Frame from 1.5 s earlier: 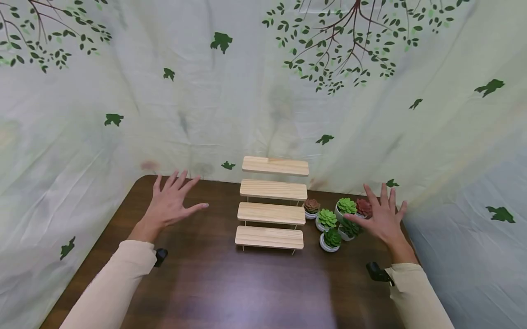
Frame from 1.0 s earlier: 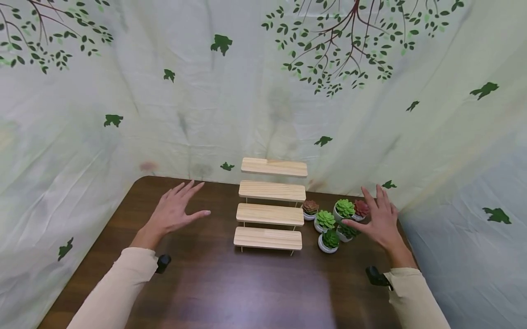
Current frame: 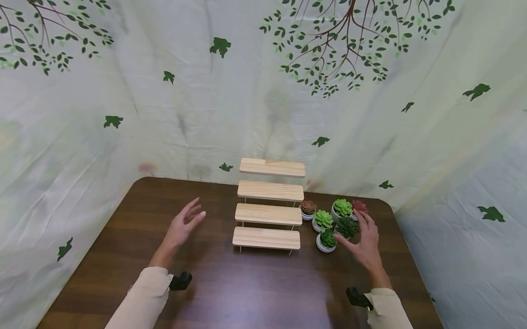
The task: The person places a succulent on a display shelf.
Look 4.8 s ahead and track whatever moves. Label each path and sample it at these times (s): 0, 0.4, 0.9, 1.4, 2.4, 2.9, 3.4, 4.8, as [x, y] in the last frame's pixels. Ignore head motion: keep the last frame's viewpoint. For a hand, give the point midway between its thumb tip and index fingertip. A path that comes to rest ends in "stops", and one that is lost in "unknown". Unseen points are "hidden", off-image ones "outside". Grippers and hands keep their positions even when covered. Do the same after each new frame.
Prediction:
green succulent in round white pot: [327, 241] [327, 241] [327, 241] [327, 241] [327, 240] [327, 241] [328, 242] [325, 209]
left hand: [194, 205] [201, 216] [214, 227] [223, 236] [228, 240] stops
right hand: [337, 223] [338, 231] [334, 239] [327, 245] [320, 241] [319, 242] [319, 242] [318, 208]

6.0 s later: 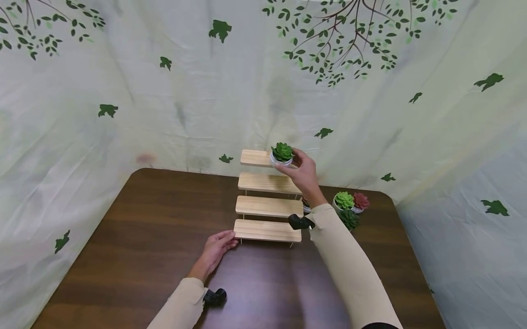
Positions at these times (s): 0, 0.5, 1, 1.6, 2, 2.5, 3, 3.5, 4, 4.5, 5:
green succulent in round white pot: [282, 154] [261, 149] [252, 148] stops
right hand: [274, 157] [253, 151] [246, 150] [248, 149] [273, 155] [305, 166] [331, 184] [351, 203] [348, 216] [338, 224] [338, 224]

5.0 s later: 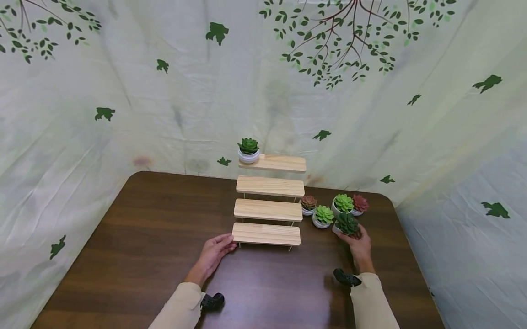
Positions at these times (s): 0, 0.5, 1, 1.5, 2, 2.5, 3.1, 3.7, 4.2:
dark green succulent in square white pot: [346, 226] [347, 227] [352, 219] [348, 203] [333, 186] [320, 169] [296, 156] [280, 151] [274, 150]
right hand: [337, 227] [339, 227] [343, 219] [339, 202] [328, 186] [312, 169] [289, 158] [273, 154] [267, 152]

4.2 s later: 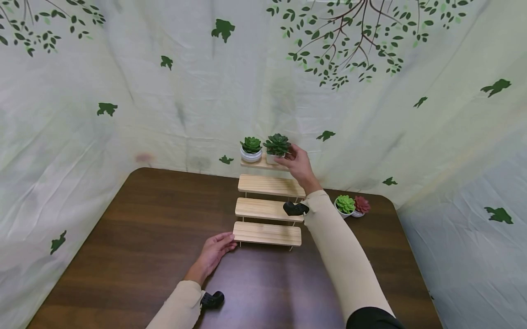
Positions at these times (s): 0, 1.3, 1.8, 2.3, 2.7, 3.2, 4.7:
light green succulent in round white pot: [325, 217] [325, 217] [325, 217] [325, 217] [325, 217] [325, 218] [331, 204]
right hand: [270, 151] [312, 161] [326, 189] [327, 208] [324, 216] [317, 217] [322, 206]

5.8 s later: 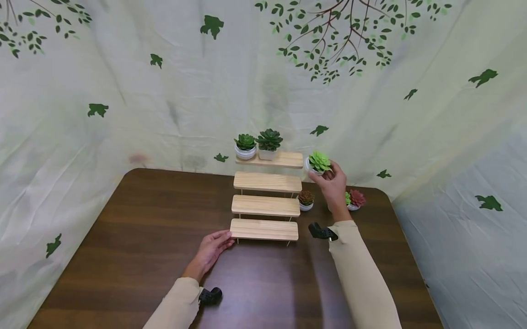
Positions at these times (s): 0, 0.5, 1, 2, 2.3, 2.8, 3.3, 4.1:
light green succulent in round white pot: [318, 164] [303, 156] [294, 151] stops
right hand: [309, 165] [295, 157] [286, 152] [304, 160] [308, 176] [304, 195] [300, 201] [297, 202]

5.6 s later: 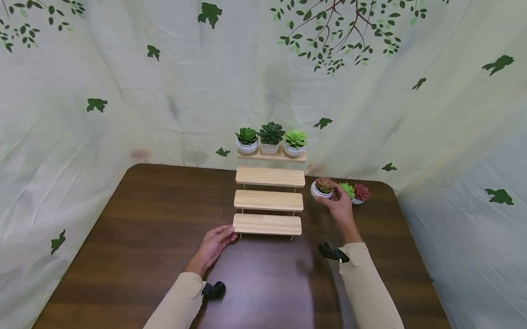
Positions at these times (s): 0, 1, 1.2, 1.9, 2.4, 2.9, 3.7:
brown succulent in round white pot: [323, 188] [287, 170] [280, 169] [257, 168] [247, 168] stops
right hand: [315, 190] [278, 171] [272, 170] [249, 169] [241, 169] [240, 169] [285, 176]

